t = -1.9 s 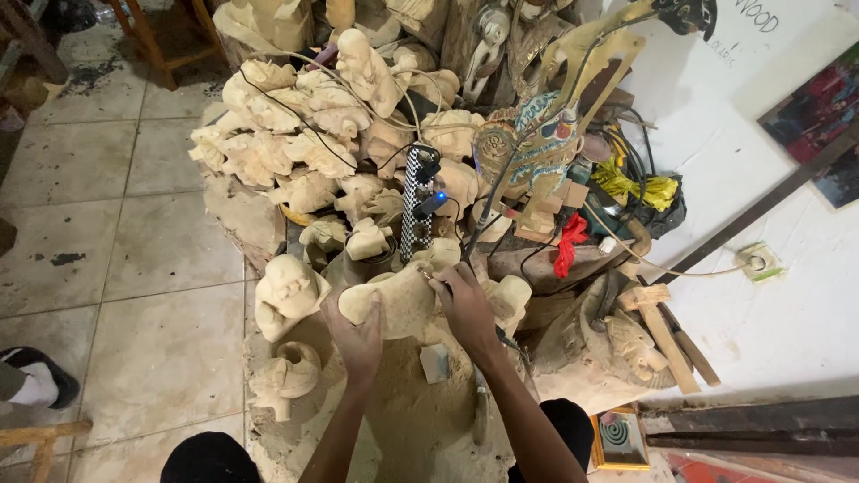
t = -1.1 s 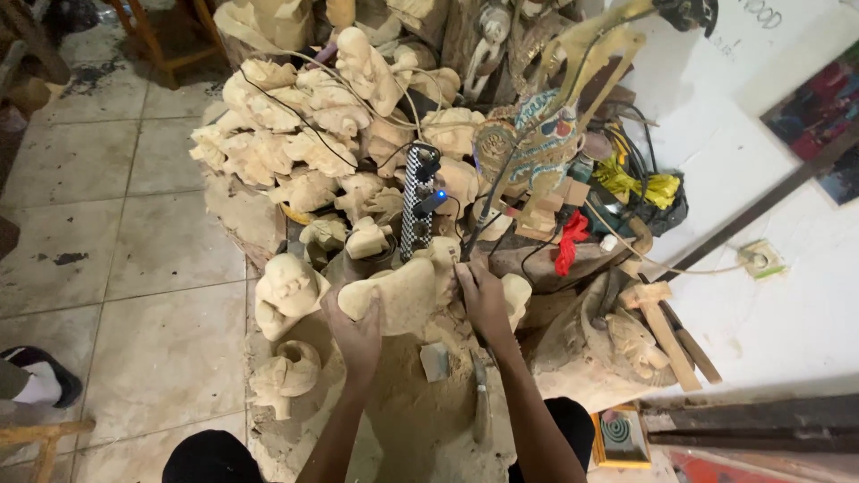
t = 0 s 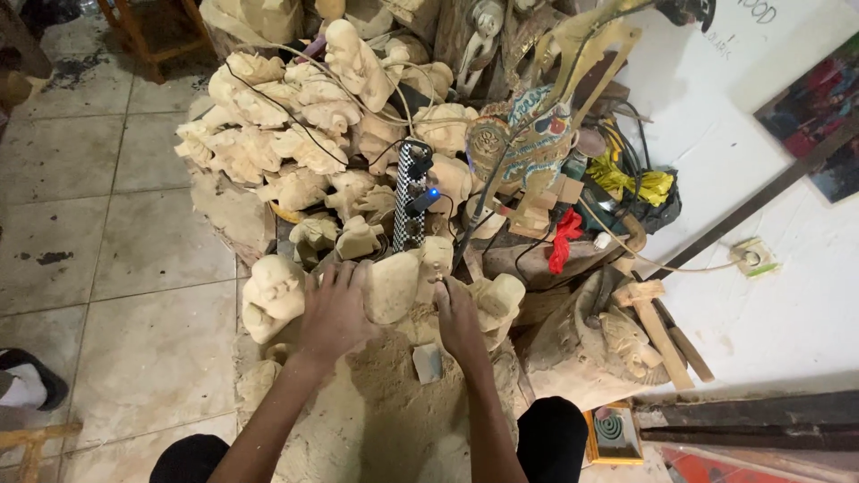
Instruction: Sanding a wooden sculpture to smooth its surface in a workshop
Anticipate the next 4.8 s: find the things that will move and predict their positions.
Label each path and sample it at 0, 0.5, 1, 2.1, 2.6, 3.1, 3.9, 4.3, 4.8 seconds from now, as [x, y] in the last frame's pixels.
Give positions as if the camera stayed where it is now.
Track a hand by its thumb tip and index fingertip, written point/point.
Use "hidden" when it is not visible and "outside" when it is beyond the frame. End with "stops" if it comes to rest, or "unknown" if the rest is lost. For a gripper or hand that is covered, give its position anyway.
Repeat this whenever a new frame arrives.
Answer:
left hand: [381, 327]/[365, 262] [396, 333]/[371, 262] [395, 329]/[369, 264] [402, 328]/[374, 261] [402, 329]/[372, 261] [399, 331]/[375, 261] [399, 333]/[379, 265] [395, 335]/[380, 264] [389, 336]/[382, 261]
right hand: [441, 280]/[427, 282] [424, 292]/[431, 266] [432, 287]/[434, 273] [434, 293]/[434, 277] [439, 292]/[437, 274] [440, 306]/[438, 293] [445, 292]/[440, 275] [444, 285]/[439, 269] [443, 292]/[440, 277]

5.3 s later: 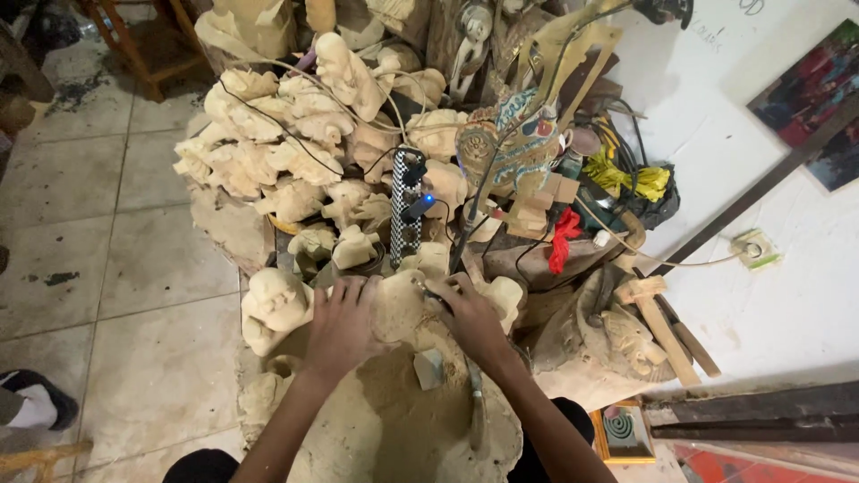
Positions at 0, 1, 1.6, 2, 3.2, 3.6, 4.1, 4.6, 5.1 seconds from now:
dark handheld rotary tool: [439, 301] [439, 307] [442, 311] [441, 314] [437, 311] [438, 313] [454, 288] [448, 287] [446, 275]
left hand: [401, 351]/[377, 276] [387, 334]/[378, 287] [385, 339]/[380, 279] [392, 351]/[382, 278] stops
right hand: [429, 302]/[431, 292] [426, 306]/[430, 303] [432, 307]/[437, 306] [426, 312]/[432, 310] [418, 308]/[421, 303] [418, 313]/[425, 306] [443, 301]/[448, 292] [439, 302]/[442, 271] [463, 319]/[455, 259]

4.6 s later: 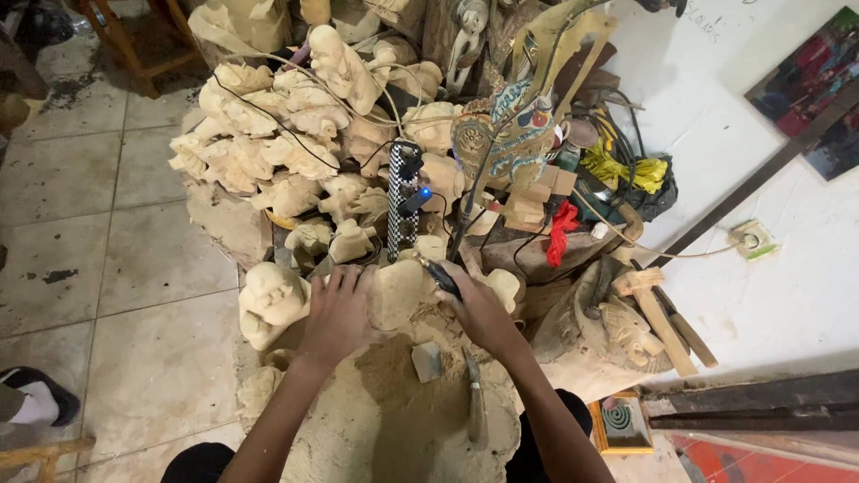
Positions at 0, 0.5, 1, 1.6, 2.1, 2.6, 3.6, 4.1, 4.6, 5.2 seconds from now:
dark handheld rotary tool: [444, 279] [442, 267] [445, 285] [447, 296] [449, 301] [445, 303] [450, 291] [443, 297] [440, 302] [433, 309]
right hand: [436, 294]/[439, 263] [460, 311]/[452, 252] [441, 296]/[431, 270] [441, 300]/[426, 280] [440, 303]/[427, 291] [442, 307]/[429, 297] [441, 296]/[426, 280] [434, 303]/[422, 289] [430, 308]/[416, 291] [427, 319]/[411, 299]

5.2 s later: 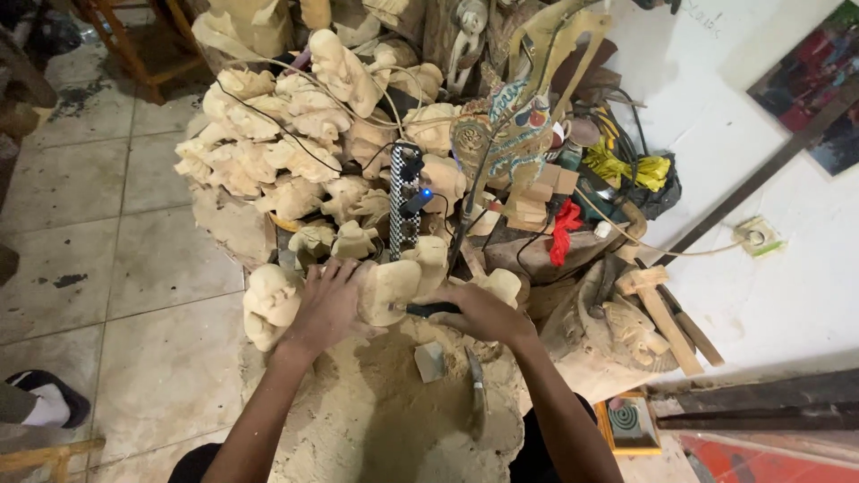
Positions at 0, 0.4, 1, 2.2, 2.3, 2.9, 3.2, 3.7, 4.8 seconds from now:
dark handheld rotary tool: [434, 309] [428, 301] [423, 297] [426, 283] [426, 290] [440, 297] [439, 304] [444, 302] [437, 306]
right hand: [427, 318]/[412, 299] [420, 304]/[408, 290] [413, 301]/[425, 301] [416, 292]/[424, 290] [418, 291]/[425, 288] [429, 298]/[432, 291] [432, 312]/[427, 309] [436, 308]/[429, 301] [431, 313]/[419, 305]

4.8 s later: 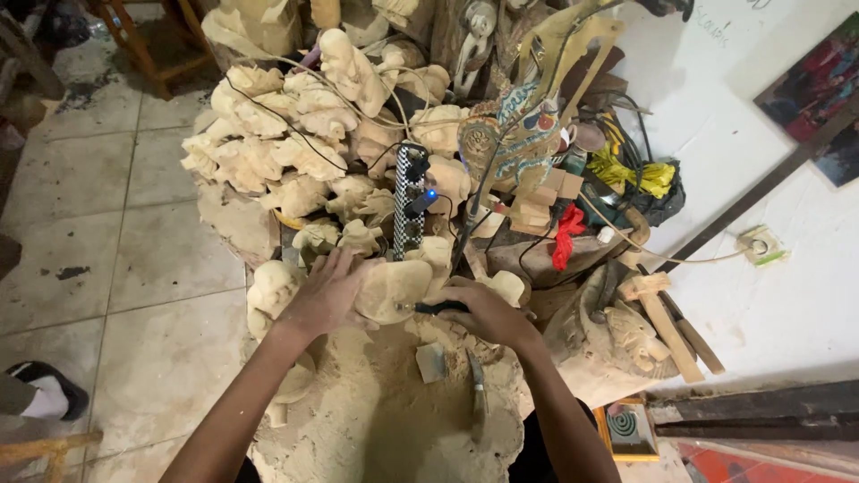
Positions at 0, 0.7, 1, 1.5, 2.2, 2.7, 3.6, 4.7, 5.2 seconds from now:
pale wooden sculpture with flat base: [384, 290] [384, 296] [384, 291] [383, 290] [383, 289] [357, 294] [374, 311] [380, 313] [368, 311]
dark handheld rotary tool: [442, 307] [429, 290] [429, 282] [427, 289] [453, 286] [467, 310] [449, 321] [450, 327] [443, 329]
left hand: [386, 337]/[376, 265] [379, 339]/[380, 261] [378, 334]/[374, 262] [381, 334]/[372, 261] [376, 329]/[364, 266] [364, 339]/[328, 283] [384, 335]/[339, 280] [390, 327]/[343, 270] [376, 315]/[318, 264]
right hand: [436, 314]/[424, 305] [427, 294]/[416, 281] [420, 291]/[410, 281] [422, 297]/[413, 287] [452, 292]/[445, 278] [475, 353]/[470, 298] [455, 353]/[448, 291] [464, 368]/[449, 314] [463, 363]/[439, 308]

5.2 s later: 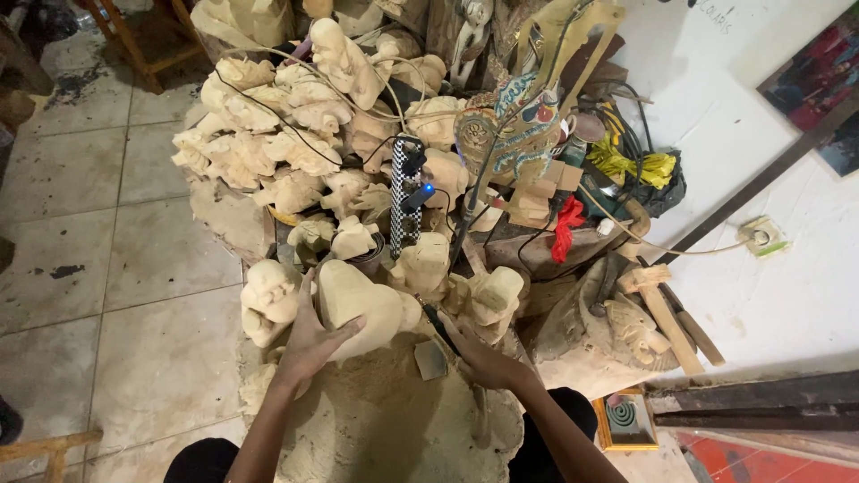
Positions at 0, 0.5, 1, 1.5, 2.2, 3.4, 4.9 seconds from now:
pale wooden sculpture with flat base: [364, 310] [368, 315] [367, 311] [368, 308] [374, 325] [374, 316] [373, 324]
dark handheld rotary tool: [440, 326] [442, 322] [442, 325] [448, 325] [456, 336] [474, 342] hidden
small folded piece of sandpaper: [429, 360] [429, 360] [429, 360] [429, 360] [429, 360] hidden [433, 328]
left hand: [371, 314]/[312, 262] [381, 312]/[329, 260] [390, 339]/[373, 263] [397, 328]/[403, 281] [391, 349]/[409, 311] [403, 345]/[342, 277] [381, 307]/[366, 280]
right hand: [461, 361]/[437, 305] [465, 365]/[445, 308] [460, 368]/[445, 307] [469, 368]/[453, 310] [466, 361]/[448, 330] [378, 328]/[373, 281] [449, 333]/[438, 325]

